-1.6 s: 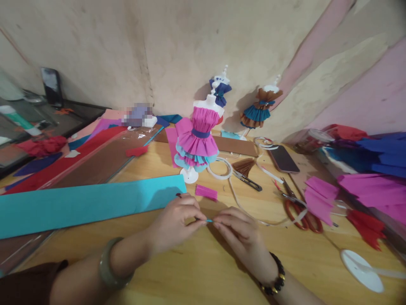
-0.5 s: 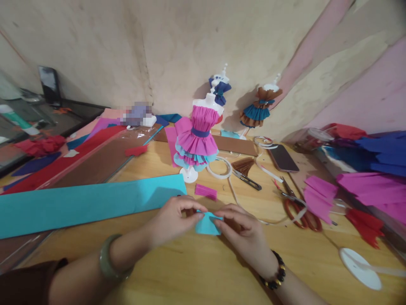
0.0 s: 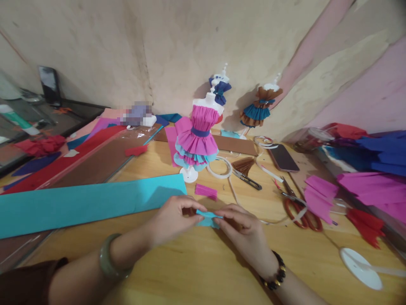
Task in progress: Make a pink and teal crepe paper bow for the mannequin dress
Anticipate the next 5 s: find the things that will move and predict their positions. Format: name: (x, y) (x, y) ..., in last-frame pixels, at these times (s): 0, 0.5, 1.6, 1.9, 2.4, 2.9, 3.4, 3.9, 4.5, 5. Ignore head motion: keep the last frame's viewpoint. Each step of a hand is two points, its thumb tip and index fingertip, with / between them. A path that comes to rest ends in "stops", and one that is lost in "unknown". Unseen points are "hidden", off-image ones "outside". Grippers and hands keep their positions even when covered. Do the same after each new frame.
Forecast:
left hand: (202, 216)/(207, 213) (201, 212)/(206, 214) (203, 216)/(206, 216) (202, 214)/(205, 213) (202, 214)/(205, 212) (202, 217)/(206, 209) (206, 220)/(208, 225) (204, 219)/(206, 225) (202, 215)/(204, 222) (200, 217)/(207, 219)
right hand: (216, 218)/(213, 216) (217, 217)/(214, 219) (216, 218)/(211, 216) (217, 219)/(213, 214) (218, 222)/(216, 214) (217, 219)/(214, 203) (214, 229)/(209, 213) (216, 224)/(210, 225) (217, 222)/(210, 218) (214, 223)/(211, 223)

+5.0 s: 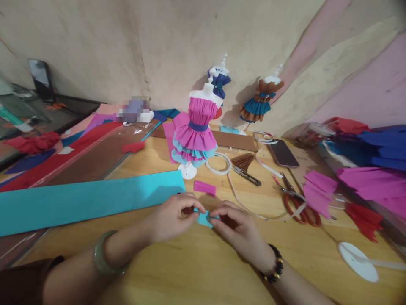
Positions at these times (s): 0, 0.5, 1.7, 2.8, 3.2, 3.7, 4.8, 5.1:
left hand: (198, 214)/(205, 215) (201, 212)/(205, 210) (201, 211)/(206, 207) (201, 209)/(206, 212) (202, 214)/(206, 213) (200, 214)/(206, 206) (199, 209)/(205, 207) (199, 210)/(201, 213)
right hand: (212, 219)/(209, 219) (213, 216)/(211, 214) (213, 218)/(212, 213) (216, 213)/(214, 213) (215, 213)/(213, 215) (216, 214)/(210, 211) (216, 214)/(212, 214) (215, 214)/(212, 215)

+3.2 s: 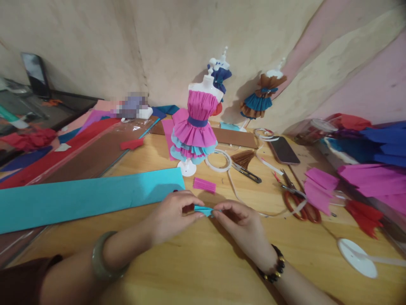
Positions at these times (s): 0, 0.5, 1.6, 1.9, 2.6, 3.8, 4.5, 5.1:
left hand: (202, 212)/(205, 210) (199, 212)/(205, 204) (198, 207)/(204, 205) (198, 208)/(201, 210) (200, 208)/(203, 205) (199, 207)/(203, 204) (199, 204)/(202, 207) (201, 215)/(205, 215)
right hand: (214, 211)/(212, 212) (215, 211)/(210, 208) (216, 212)/(212, 212) (214, 211)/(212, 212) (218, 214)/(216, 207) (216, 213)/(212, 208) (216, 210)/(212, 213) (211, 215)/(209, 222)

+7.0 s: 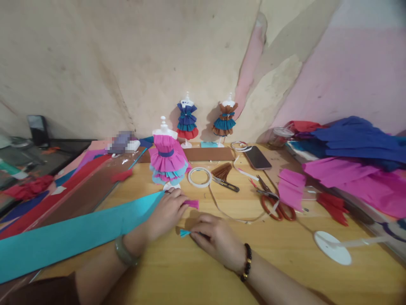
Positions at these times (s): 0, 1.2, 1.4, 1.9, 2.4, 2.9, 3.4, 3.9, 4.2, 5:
small teal crepe paper piece: (185, 233) (192, 224) (193, 225) (194, 226) (200, 221) (200, 222) (197, 220) (196, 218) (195, 219) (199, 220)
small pleated pink crepe paper piece: (191, 203) (197, 213) (198, 214) (198, 214) (193, 220) (198, 218) (194, 217) (196, 214) (194, 213) (197, 218)
left hand: (188, 203)/(190, 203) (193, 215)/(194, 227) (194, 216)/(196, 228) (194, 218)/(198, 228) (195, 222)/(200, 224) (193, 219)/(199, 222) (193, 220)/(197, 217) (195, 219)/(195, 218) (193, 219)/(194, 217) (195, 220)/(199, 217)
right hand: (192, 233)/(188, 238) (198, 221)/(196, 222) (200, 220)/(199, 220) (200, 220)/(199, 219) (200, 220)/(198, 216) (198, 224)/(195, 208) (199, 220)/(198, 220) stops

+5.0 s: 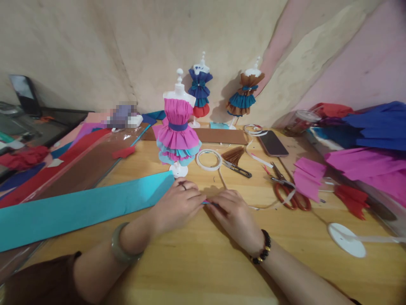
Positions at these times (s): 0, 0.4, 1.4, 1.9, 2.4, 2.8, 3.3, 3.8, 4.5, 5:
small teal crepe paper piece: (208, 203) (208, 202) (214, 210) (222, 208) (213, 198) (205, 190) (185, 190) (185, 207) (199, 213) (206, 221)
small pleated pink crepe paper piece: (207, 201) (209, 200) (211, 207) (214, 204) (210, 193) (207, 184) (202, 183) (206, 198) (212, 203) (216, 211)
white tape strip: (256, 208) (256, 208) (256, 208) (256, 208) (253, 204) (263, 207) (212, 178) (233, 163) (225, 204) (229, 217)
left hand: (204, 203)/(207, 200) (202, 200)/(204, 202) (203, 205)/(200, 210) (202, 202)/(201, 208) unknown
right hand: (207, 204)/(205, 204) (207, 204)/(205, 202) (207, 207)/(208, 212) (206, 205)/(207, 209) (291, 184)/(296, 196) (278, 174)/(276, 190) (218, 156)/(215, 160) (240, 152)/(240, 159) (254, 196)/(253, 181) (262, 202)/(262, 184)

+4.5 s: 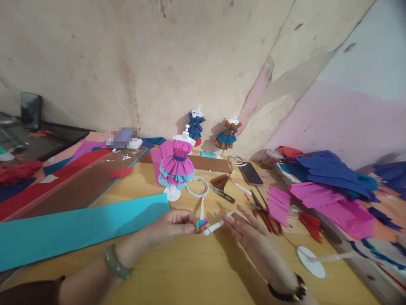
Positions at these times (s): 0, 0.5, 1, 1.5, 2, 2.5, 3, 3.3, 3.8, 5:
small teal crepe paper piece: (200, 224) (204, 231) (202, 229) (193, 213) (190, 215) (189, 214) (195, 214) stops
small pleated pink crepe paper piece: (206, 222) (209, 230) (209, 229) (194, 209) (189, 210) stops
white tape strip: (214, 227) (219, 238) (211, 239) (207, 244) (215, 240) (218, 237) (213, 239) (211, 244) (211, 245) (228, 254)
left hand: (199, 228)/(201, 228) (202, 235)/(203, 236) (200, 233)/(201, 235) (184, 213)/(188, 217) (182, 212)/(182, 220) (180, 215)/(183, 210) (208, 243)/(210, 244) (208, 241)/(209, 252) (208, 241)/(211, 249) (205, 241)/(211, 249)
right hand: (238, 218)/(237, 206) (243, 222)/(243, 208) (212, 245)/(206, 236) (213, 240)/(213, 251) (219, 239)/(227, 256) (224, 232)/(230, 253) (219, 240)/(217, 253) (214, 246)/(208, 255) (215, 246)/(209, 256) (239, 216)/(232, 217)

